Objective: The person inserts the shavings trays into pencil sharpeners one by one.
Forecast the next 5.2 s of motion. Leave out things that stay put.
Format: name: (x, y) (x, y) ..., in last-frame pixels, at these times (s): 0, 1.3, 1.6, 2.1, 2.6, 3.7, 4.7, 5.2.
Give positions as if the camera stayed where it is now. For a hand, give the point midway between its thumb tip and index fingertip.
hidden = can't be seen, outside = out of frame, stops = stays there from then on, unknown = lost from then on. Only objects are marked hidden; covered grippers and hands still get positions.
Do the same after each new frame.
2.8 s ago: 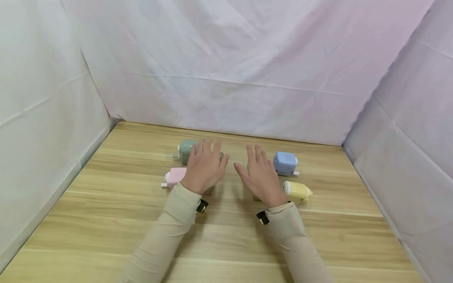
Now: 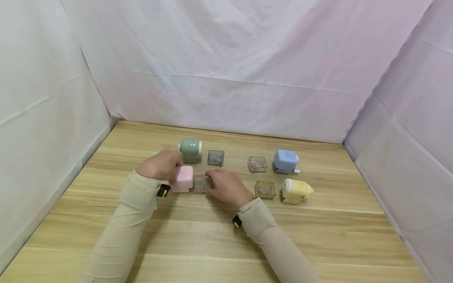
pink transparent shavings tray: (202, 184) (196, 182) (196, 182) (195, 184) (195, 184) (193, 184) (191, 186) hidden
left hand: (176, 181) (174, 181) (174, 181) (174, 181) (174, 181) (174, 182) (174, 178) (187, 179)
right hand: (205, 185) (192, 185) (193, 185) (205, 189) (200, 196) (195, 196) (194, 196) (202, 190)

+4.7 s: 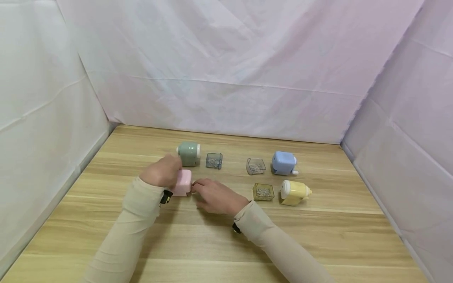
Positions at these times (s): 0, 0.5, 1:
left hand: (173, 181) (186, 182) (223, 161)
right hand: (193, 199) (201, 193) (239, 172)

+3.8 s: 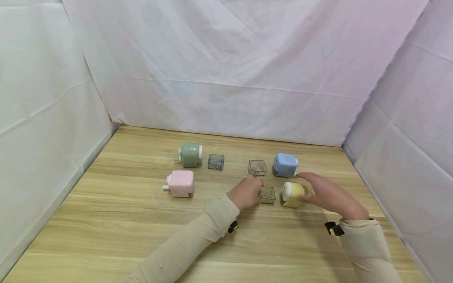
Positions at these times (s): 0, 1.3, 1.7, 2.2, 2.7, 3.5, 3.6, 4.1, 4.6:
yellow transparent shavings tray: (267, 195) (275, 195) (278, 196) stops
left hand: (261, 199) (271, 195) (276, 198) (277, 197) (281, 199) (270, 198) (269, 202) (271, 207) (272, 208)

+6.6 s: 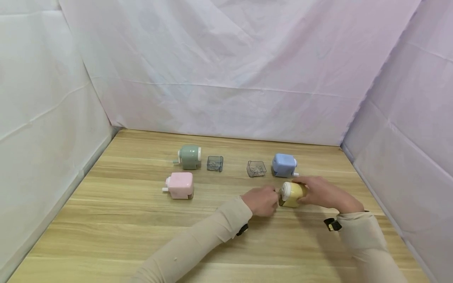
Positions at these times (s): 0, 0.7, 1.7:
left hand: (274, 206) (268, 171) (256, 172)
right hand: (295, 195) (299, 167) (290, 155)

